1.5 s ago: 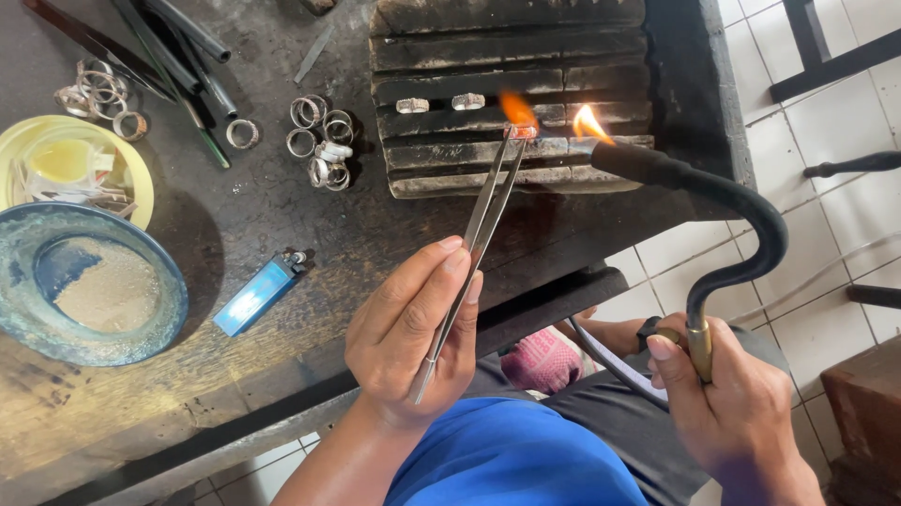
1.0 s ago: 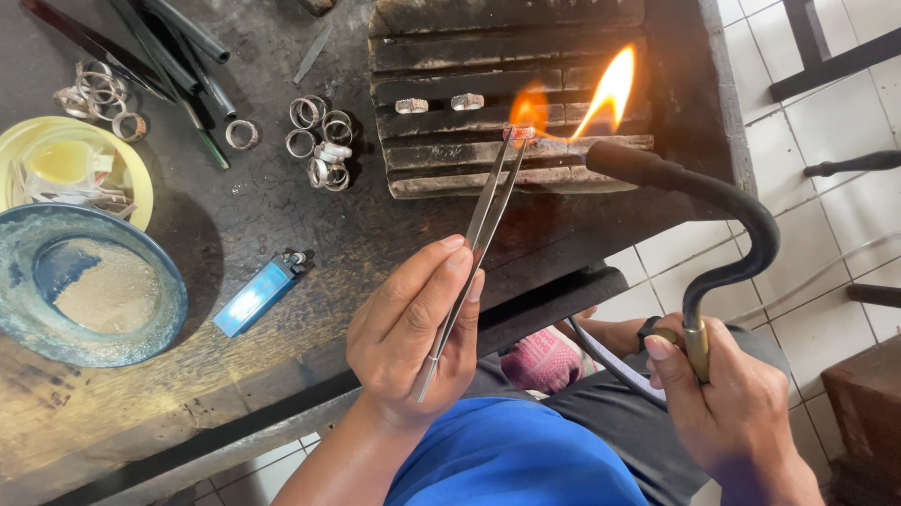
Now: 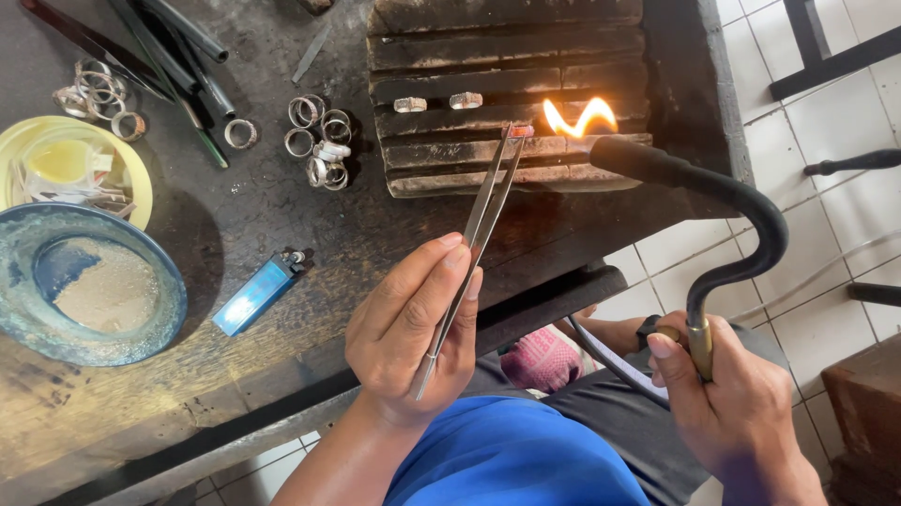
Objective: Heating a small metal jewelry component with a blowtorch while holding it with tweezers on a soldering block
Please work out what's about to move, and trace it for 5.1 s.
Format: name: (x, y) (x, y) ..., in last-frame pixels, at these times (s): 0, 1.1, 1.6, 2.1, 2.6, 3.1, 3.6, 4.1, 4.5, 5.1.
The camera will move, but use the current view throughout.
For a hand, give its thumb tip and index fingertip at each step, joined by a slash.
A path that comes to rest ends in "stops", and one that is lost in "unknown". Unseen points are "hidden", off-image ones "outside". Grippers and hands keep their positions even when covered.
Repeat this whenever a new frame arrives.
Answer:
blowtorch with curved black neck and brass handle: (760, 209) (749, 217) (751, 215) (744, 214) (748, 216) (748, 216) (746, 215) (754, 212) (734, 215) (735, 215)

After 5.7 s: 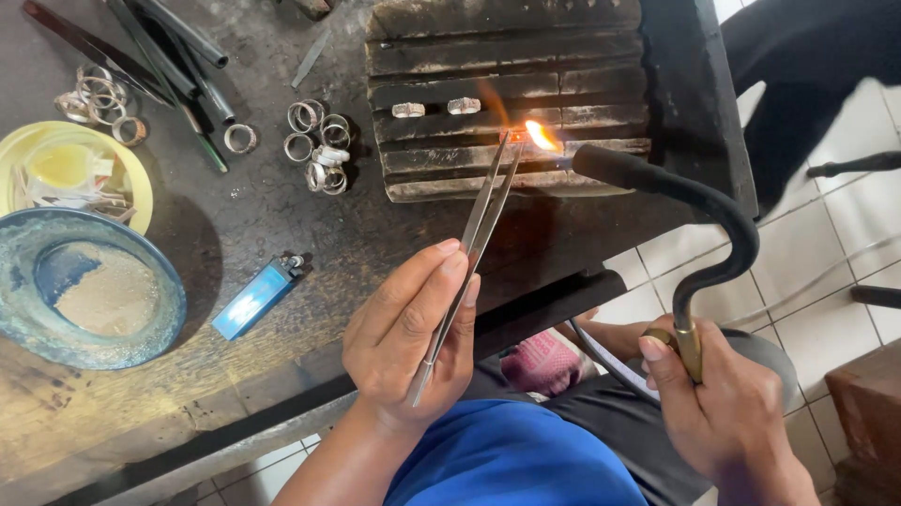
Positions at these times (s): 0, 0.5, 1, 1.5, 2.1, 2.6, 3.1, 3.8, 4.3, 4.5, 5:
metal tweezers: (467, 263) (468, 261) (467, 260) (466, 261) (449, 264) (449, 263) (454, 263) (456, 260) (464, 257) stops
blowtorch with curved black neck and brass handle: (735, 218) (737, 218) (739, 217) (741, 216) (761, 209) (766, 204) (751, 208) (757, 203) (729, 203) (728, 203) (737, 197)
left hand: (467, 278)/(460, 263) (470, 280)/(462, 265) (472, 279)/(460, 265) (468, 281)/(459, 262) (454, 281)/(440, 263) (455, 281)/(443, 258) (460, 279)/(446, 261) (461, 278)/(447, 257) (469, 275)/(456, 256) stops

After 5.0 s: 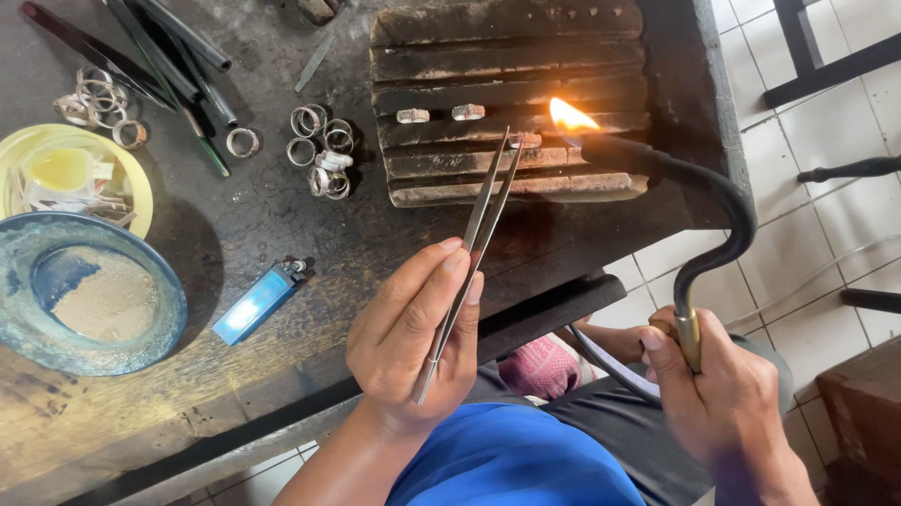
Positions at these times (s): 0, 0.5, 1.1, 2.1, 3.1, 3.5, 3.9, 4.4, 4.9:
right hand: (656, 336)/(661, 325) (657, 343)/(660, 335) (664, 343)/(668, 333) (667, 342)/(673, 341) (664, 344)/(670, 338) (661, 341)/(670, 338) (656, 343)/(674, 353) (656, 338)/(669, 352) (657, 340)/(666, 351)

